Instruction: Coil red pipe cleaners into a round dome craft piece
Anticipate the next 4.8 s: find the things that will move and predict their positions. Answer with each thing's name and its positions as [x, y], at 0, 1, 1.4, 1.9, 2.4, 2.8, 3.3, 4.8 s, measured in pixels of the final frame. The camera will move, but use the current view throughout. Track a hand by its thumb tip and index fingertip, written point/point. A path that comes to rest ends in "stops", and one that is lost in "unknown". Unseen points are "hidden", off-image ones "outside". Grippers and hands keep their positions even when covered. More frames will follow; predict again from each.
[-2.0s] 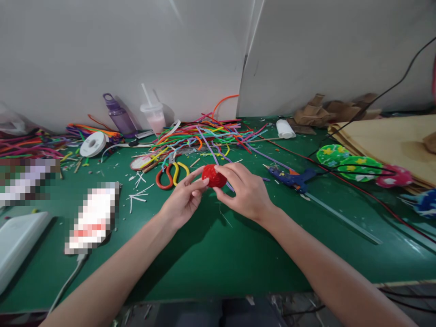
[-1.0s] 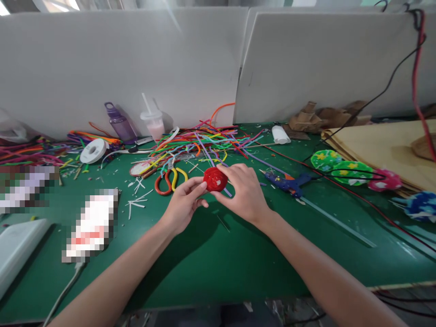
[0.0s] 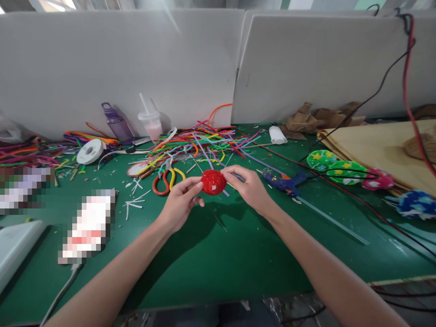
red coiled pipe cleaner dome with white wire spokes: [213, 183] [205, 175] [209, 179] [208, 178] [211, 180] [209, 184] [214, 179] [211, 179]
left hand: [206, 183]/[207, 180] [200, 179]/[197, 174] [204, 183]/[204, 176] [201, 180]/[203, 176] [203, 180]/[204, 182] [201, 179]/[204, 181] [207, 184]/[210, 182] [205, 183]/[205, 178]
right hand: [225, 173]/[221, 178] [233, 162]/[228, 171] [220, 176]/[221, 183] [219, 176]/[220, 182] [218, 179]/[216, 184] [216, 181]/[216, 187] [221, 173]/[220, 181] [219, 178]/[218, 182]

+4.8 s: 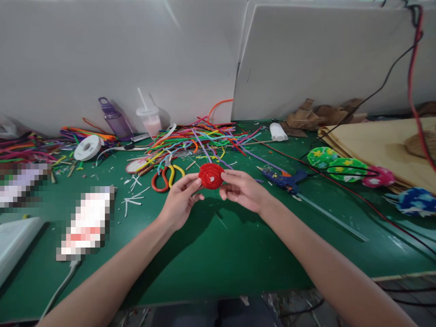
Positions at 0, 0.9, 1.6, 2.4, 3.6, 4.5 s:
left hand: [205, 180]/[205, 175] [208, 185]/[204, 169] [203, 180]/[201, 168] [204, 180]/[203, 168] [201, 178]/[201, 167] [201, 179]/[199, 166]

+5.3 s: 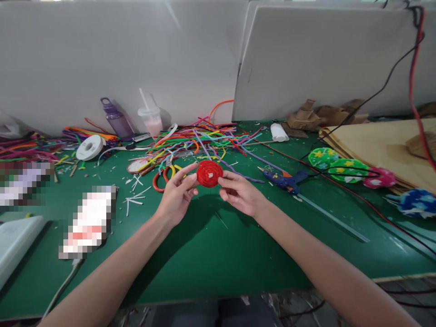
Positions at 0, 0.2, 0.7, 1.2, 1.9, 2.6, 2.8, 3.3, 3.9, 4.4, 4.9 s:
red coiled pipe cleaner dome with white wire spokes: [209, 174] [208, 174] [209, 174] [207, 175] [209, 177] [209, 177] [210, 175] [215, 174] [186, 169] [204, 183] [206, 185]
left hand: [199, 176]/[197, 164] [203, 180]/[198, 164] [203, 178]/[199, 164] [202, 179]/[199, 168] [203, 179]/[201, 169] [204, 179]/[201, 167] [203, 178]/[200, 164] [197, 174]/[203, 177] [190, 171]/[190, 178] [200, 186]/[201, 193] [205, 188]/[201, 203]
right hand: [216, 180]/[219, 179] [216, 179]/[216, 179] [216, 180]/[217, 180] [214, 182]/[214, 180] [206, 189]/[204, 185] [207, 189]/[205, 184] [208, 187]/[206, 181] [232, 175]/[214, 174] [227, 179]/[208, 166] [210, 189]/[220, 195] [211, 187]/[216, 199]

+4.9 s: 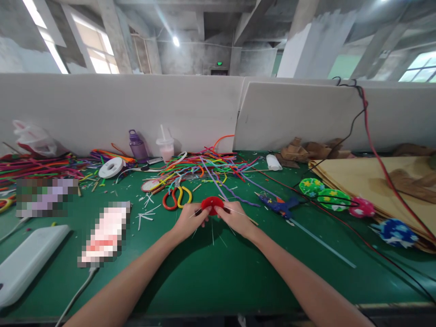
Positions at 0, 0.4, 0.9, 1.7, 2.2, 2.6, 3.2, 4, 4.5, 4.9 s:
red coiled pipe cleaner dome with white wire spokes: [212, 204] [212, 204] [211, 205] [214, 207] [216, 205] [217, 205] [217, 207] [221, 199] [212, 200] [214, 207]
left hand: [211, 207]/[207, 220] [211, 205]/[209, 219] [212, 205]/[212, 218] [213, 208]/[214, 224] [213, 205]/[214, 222] [211, 203]/[210, 218] [208, 201]/[208, 199] [220, 208]/[220, 213] [210, 202]/[207, 219] [210, 210]/[203, 222]
right hand: [216, 207]/[220, 217] [216, 205]/[221, 219] [218, 206]/[220, 219] [218, 208]/[221, 221] [220, 206]/[224, 219] [219, 206]/[224, 219] [218, 207]/[223, 221] [220, 198]/[224, 213] [214, 209]/[220, 220] [228, 196]/[225, 201]

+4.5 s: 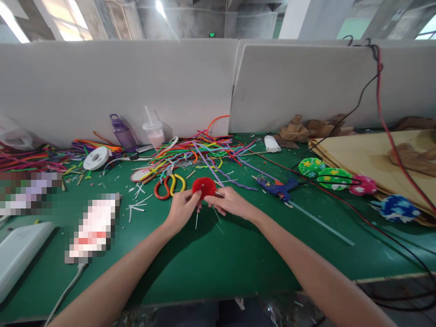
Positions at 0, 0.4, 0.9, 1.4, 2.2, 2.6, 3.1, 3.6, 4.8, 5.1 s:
red coiled pipe cleaner dome with white wire spokes: [204, 188] [206, 195] [212, 203] [210, 198] [212, 198] [211, 199] [211, 201] stops
left hand: [201, 190]/[199, 208] [202, 198]/[194, 211] [208, 204]/[198, 217] [206, 199]/[197, 215] [206, 204]/[203, 213] [209, 205]/[206, 213] [210, 203]/[206, 213] [209, 206]/[206, 214] [208, 204]/[202, 215] [206, 204]/[201, 216]
right hand: [206, 197]/[213, 208] [221, 183]/[218, 188] [220, 186]/[223, 188] [217, 198]/[211, 193] [214, 200]/[222, 208] [216, 202]/[223, 209] [215, 203]/[221, 209] [215, 207]/[223, 215] [215, 202]/[224, 214] [214, 203]/[225, 214]

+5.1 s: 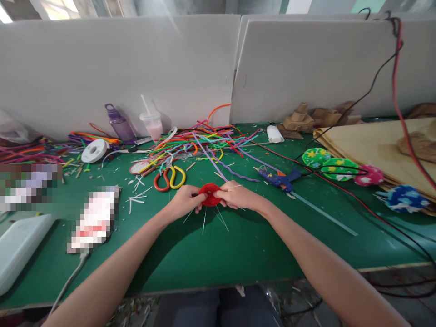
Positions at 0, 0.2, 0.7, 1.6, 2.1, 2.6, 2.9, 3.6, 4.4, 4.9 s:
red coiled pipe cleaner dome with white wire spokes: [210, 194] [211, 192] [214, 181] [207, 166] [207, 184] [207, 191] [208, 177] [208, 158] [213, 169] [201, 191]
left hand: [206, 196]/[201, 208] [210, 194]/[204, 205] [207, 186]/[196, 197] [196, 173]/[198, 181] [194, 172]/[194, 168] [189, 169]/[188, 164] [185, 166]/[187, 169] [184, 168]/[187, 165] [187, 171]/[188, 164] [190, 172]/[190, 166]
right hand: [214, 194]/[225, 206] [215, 193]/[225, 203] [216, 183]/[225, 193] [221, 174]/[219, 174] [223, 175]/[218, 173] [219, 180]/[215, 180] [221, 176]/[220, 177] [229, 164]/[221, 164] [228, 170]/[226, 168] [224, 171]/[221, 171]

